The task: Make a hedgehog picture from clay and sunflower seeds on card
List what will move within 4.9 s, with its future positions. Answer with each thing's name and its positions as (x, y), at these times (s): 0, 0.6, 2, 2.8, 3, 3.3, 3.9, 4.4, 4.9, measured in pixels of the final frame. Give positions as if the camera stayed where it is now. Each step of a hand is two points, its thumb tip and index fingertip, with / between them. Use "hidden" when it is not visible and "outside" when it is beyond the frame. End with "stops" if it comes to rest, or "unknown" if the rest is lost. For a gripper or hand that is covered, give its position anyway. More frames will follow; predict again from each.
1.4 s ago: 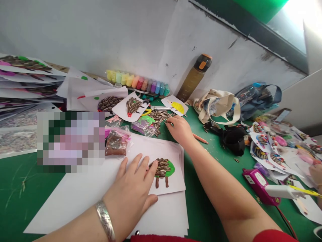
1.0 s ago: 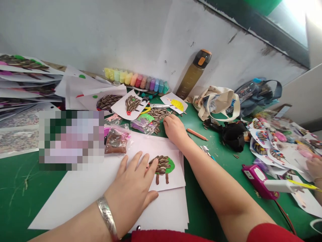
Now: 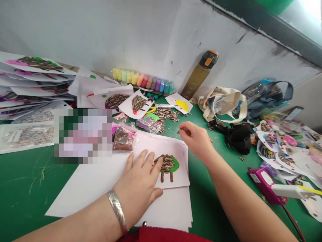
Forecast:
sunflower seed: (179, 132) (174, 167) (174, 167) (174, 165) hidden hidden hidden hidden hidden
sunflower seed: hidden hidden hidden hidden hidden hidden hidden (182, 167) (174, 169)
right hand: (184, 132)/(179, 131) (181, 170)/(174, 170) (180, 168)/(176, 171) (178, 167)/(175, 167) (185, 160)/(181, 161) (182, 129)/(177, 131) (182, 118)/(178, 120) (186, 170)/(181, 168) (181, 172)/(175, 173)

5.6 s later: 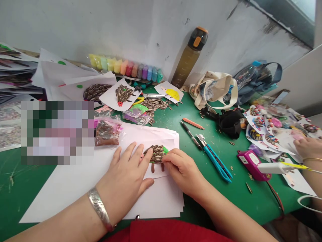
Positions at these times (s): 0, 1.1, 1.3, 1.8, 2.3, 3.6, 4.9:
sunflower seed: hidden hidden hidden hidden (163, 108) (167, 146) (165, 147)
right hand: (167, 161)/(162, 166) (171, 159)/(168, 162) (170, 156)/(167, 158) (169, 155)/(165, 159) (168, 110)/(163, 112) (172, 145)/(168, 145) (170, 147)/(166, 151)

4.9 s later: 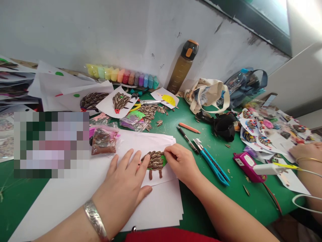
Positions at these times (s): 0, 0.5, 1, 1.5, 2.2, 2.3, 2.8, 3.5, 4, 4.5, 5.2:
sunflower seed: hidden hidden (157, 123) (170, 155) (164, 156) (164, 156) (164, 157) hidden hidden hidden hidden
sunflower seed: hidden hidden hidden hidden hidden hidden hidden hidden (158, 120) (168, 161) (166, 160)
left hand: (144, 182)/(148, 158) (148, 183)/(149, 158) (151, 185)/(149, 158) (149, 183)/(149, 158) (146, 182)/(149, 158) (146, 182)/(149, 158) (145, 183)/(148, 158) (147, 182)/(149, 157) (150, 183)/(149, 157) (149, 183)/(149, 157) (144, 183)/(148, 158)
right hand: (167, 152)/(164, 157) (172, 141)/(167, 142) (161, 125)/(159, 129) (175, 153)/(171, 153) (169, 156)/(164, 157) (168, 156)/(163, 158) (171, 155)/(167, 157) (173, 145)/(169, 148) (162, 121)/(159, 123) (173, 160)/(167, 160) (172, 160)/(166, 162)

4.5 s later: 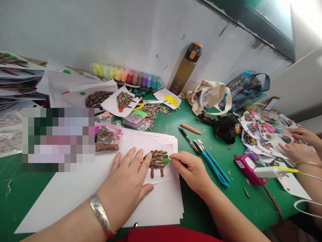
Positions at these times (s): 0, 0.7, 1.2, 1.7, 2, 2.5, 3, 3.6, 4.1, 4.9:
white card with clay and seed hedgehog: (156, 164) (156, 164) (156, 164) (156, 164) (156, 164) (156, 164) (153, 158) stops
sunflower seed: hidden hidden hidden hidden hidden hidden (150, 125) (168, 149) (166, 153) (165, 155)
left hand: (150, 181)/(151, 156) (146, 181)/(151, 157) (146, 180)/(150, 157) (146, 180)/(150, 157) (146, 181)/(150, 156) (148, 180)/(150, 156) (150, 172)/(146, 149) (147, 174)/(146, 150) stops
right hand: (175, 160)/(169, 160) (174, 160)/(168, 161) (171, 162)/(166, 155) (173, 159)/(169, 162) (172, 159)/(169, 163) (175, 155)/(172, 158) (154, 123)/(151, 126) (173, 148)/(170, 148) (170, 154)/(168, 157) (169, 156)/(166, 160)

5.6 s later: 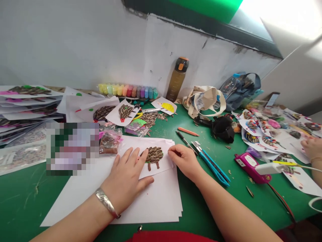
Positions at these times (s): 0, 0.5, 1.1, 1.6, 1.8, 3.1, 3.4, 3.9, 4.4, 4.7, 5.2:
white card with clay and seed hedgehog: (152, 159) (154, 157) (149, 163) (149, 163) (149, 163) (146, 168) (146, 169) (149, 173) stops
bag of pink clay: (101, 136) (101, 136) (101, 136) (101, 136) (101, 136) (101, 136) (101, 136) (101, 136) (101, 136) (109, 140) (112, 123)
bag of brown clay: (110, 143) (110, 143) (110, 143) (110, 143) (110, 143) (110, 143) (110, 143) (116, 148) (129, 146) (137, 145) (137, 145)
bag of black clay: hidden hidden hidden hidden hidden hidden hidden (105, 146) (110, 145) (116, 142) (125, 139)
left hand: (150, 176)/(147, 153) (146, 175)/(148, 154) (136, 165)/(139, 150) (130, 166)/(136, 159) (131, 171)/(140, 164) (126, 171)/(134, 169) (126, 173)/(136, 170) (127, 174)/(135, 171) (128, 172)/(133, 174) (128, 175)/(134, 173) (105, 162)/(112, 151)
right hand: (171, 152)/(169, 155) (173, 150)/(168, 152) (168, 149)/(163, 145) (168, 149)/(164, 144) (169, 149)/(164, 143) (132, 131)/(129, 129) (132, 128)/(128, 128) (119, 135)/(119, 139) (110, 147)/(104, 142) (117, 134)/(118, 132) (123, 117)/(122, 123)

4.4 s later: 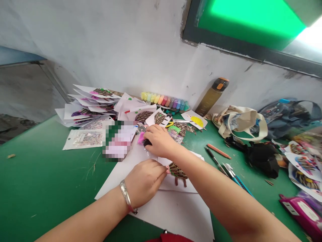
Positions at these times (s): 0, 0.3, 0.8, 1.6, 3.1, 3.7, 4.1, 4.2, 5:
bag of pink clay: (141, 138) (145, 138) (158, 124) (182, 162) (188, 168) (191, 169) (189, 169) (190, 170) (185, 167)
bag of brown clay: (164, 148) (171, 148) stops
bag of black clay: (147, 143) (152, 142) (160, 141) stops
left hand: (166, 172)/(168, 175) (167, 174)/(169, 175) (155, 157)/(160, 148) (189, 159)/(184, 160) (192, 164)/(187, 162) (193, 174)/(192, 173) (184, 170)/(183, 178) (188, 169)/(186, 177) (192, 170)/(186, 155)
right hand: (148, 145)/(144, 140) (154, 134)/(154, 133) (170, 122)/(167, 127) (190, 168)/(196, 174) (198, 174)/(201, 178) (189, 173)/(185, 178) (195, 175)/(195, 182) (196, 175)/(195, 182) (195, 173)/(197, 170)

